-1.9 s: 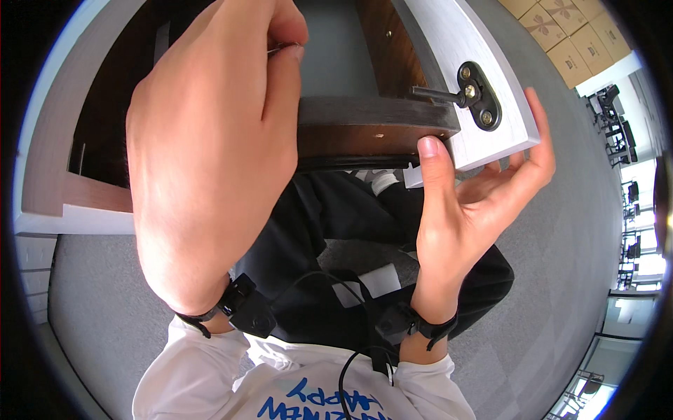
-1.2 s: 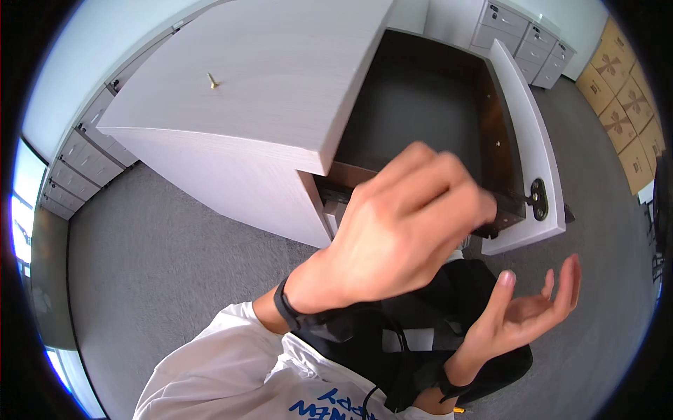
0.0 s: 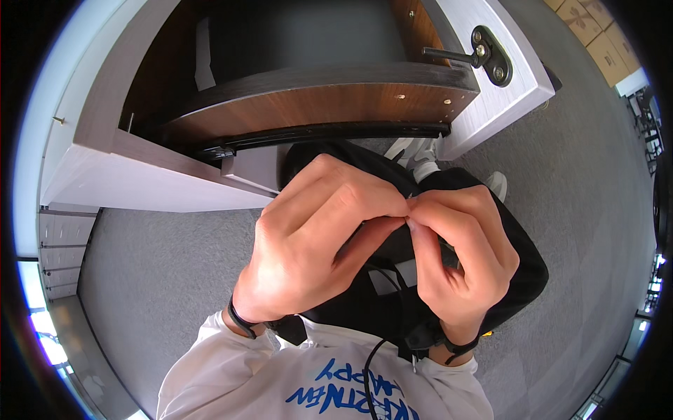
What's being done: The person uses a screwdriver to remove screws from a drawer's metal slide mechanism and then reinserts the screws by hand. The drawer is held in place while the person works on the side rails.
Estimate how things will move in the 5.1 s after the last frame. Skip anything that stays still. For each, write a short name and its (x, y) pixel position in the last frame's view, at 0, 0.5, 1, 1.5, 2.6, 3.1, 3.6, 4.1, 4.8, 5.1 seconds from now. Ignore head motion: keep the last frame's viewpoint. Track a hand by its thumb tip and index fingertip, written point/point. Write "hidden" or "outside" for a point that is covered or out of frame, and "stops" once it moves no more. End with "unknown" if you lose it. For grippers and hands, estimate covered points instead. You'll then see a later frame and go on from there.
small metal bracket: (398, 211) (394, 216) (438, 135) (440, 127) (453, 117) (452, 116) (455, 117) (429, 127) (442, 123) (433, 118)
brass screw: (410, 199) (414, 194) (450, 113) (451, 109) (458, 110) (457, 110) (457, 110) hidden hidden hidden
left hand: (381, 217)/(395, 206) (384, 214)/(397, 204) (402, 139)/(415, 124) (405, 148)/(411, 119) (415, 130)/(423, 104) (416, 128)/(423, 106) (418, 135)/(428, 114) (274, 194)/(255, 152) (73, 121)/(68, 107) (72, 201)/(68, 175)
right hand: (411, 215)/(417, 204) (422, 205)/(429, 200) (455, 143)/(463, 129) (464, 139)/(469, 121) (466, 133)/(474, 116) (459, 128)/(473, 116) (456, 129)/(470, 111) (461, 134)/(465, 114) (470, 131)/(476, 116) (460, 128)/(464, 118)

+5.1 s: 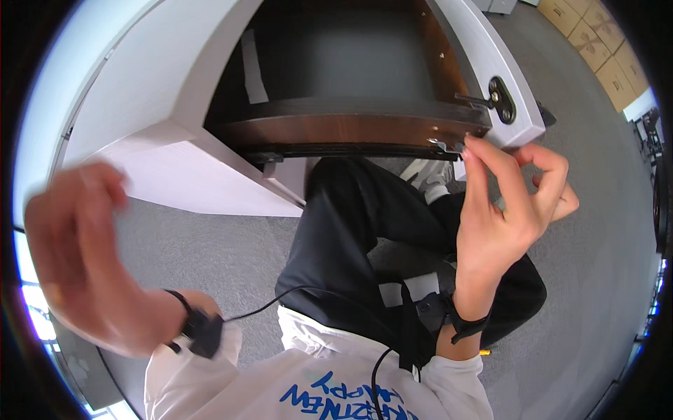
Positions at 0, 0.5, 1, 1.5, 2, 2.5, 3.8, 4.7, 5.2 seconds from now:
left hand: (118, 184)/(114, 160) (400, 174)/(405, 161) (417, 160)/(408, 153) (418, 153)/(417, 146) (415, 150)/(419, 143) (406, 147)/(413, 138) (412, 142)/(426, 132) (406, 145)/(419, 135) (410, 148)/(421, 136)
right hand: (469, 156)/(474, 147) (465, 150)/(471, 133) (463, 159)/(469, 145) (462, 155)/(471, 141) (463, 159)/(472, 143) (466, 157)/(476, 143) (470, 153)/(474, 144) stops

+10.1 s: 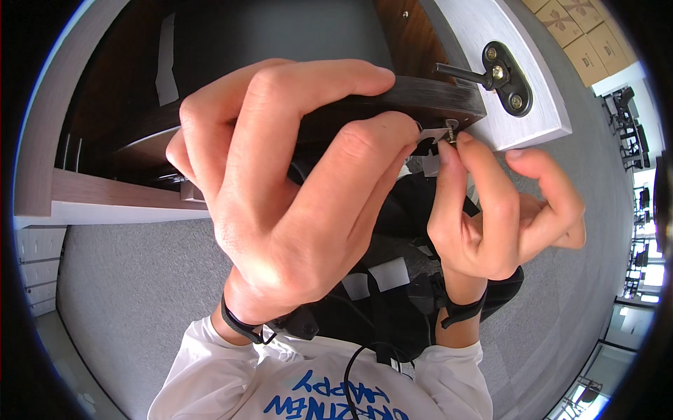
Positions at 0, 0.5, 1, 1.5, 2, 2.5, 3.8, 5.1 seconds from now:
small metal bracket: (434, 133) (432, 134) (432, 134) (429, 137) (412, 133) (412, 123) (414, 136) (408, 118)
brass screw: hidden hidden hidden hidden (395, 134) (395, 120) (398, 133) (389, 119)
left hand: (369, 145)/(382, 132) (372, 145)/(383, 129) (369, 145)/(382, 133) (367, 148)/(380, 135) (351, 148)/(365, 133) (338, 141)/(361, 120) (358, 153)/(364, 138) (346, 137)/(355, 121)
right hand: (449, 148)/(461, 143) (451, 150)/(452, 147) (451, 142)/(461, 140) (454, 143)/(460, 139) (427, 133)/(427, 136) (426, 123)/(427, 121) (431, 130)/(439, 136) (388, 128)/(392, 126)

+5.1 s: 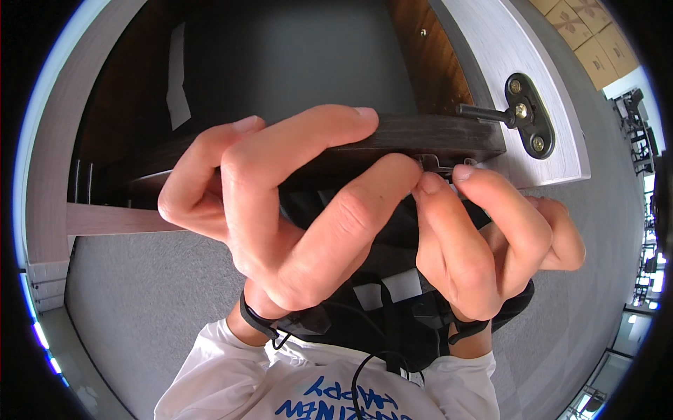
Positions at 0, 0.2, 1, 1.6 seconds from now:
small metal bracket: (443, 167) (446, 176) (476, 200) (466, 203)
left hand: (372, 178)/(385, 172) (377, 178)/(391, 168) (389, 193)/(420, 184) (386, 196)/(411, 189)
right hand: (419, 174)/(428, 183) (426, 182)/(433, 189) (436, 193)/(447, 210) (451, 204)/(429, 221)

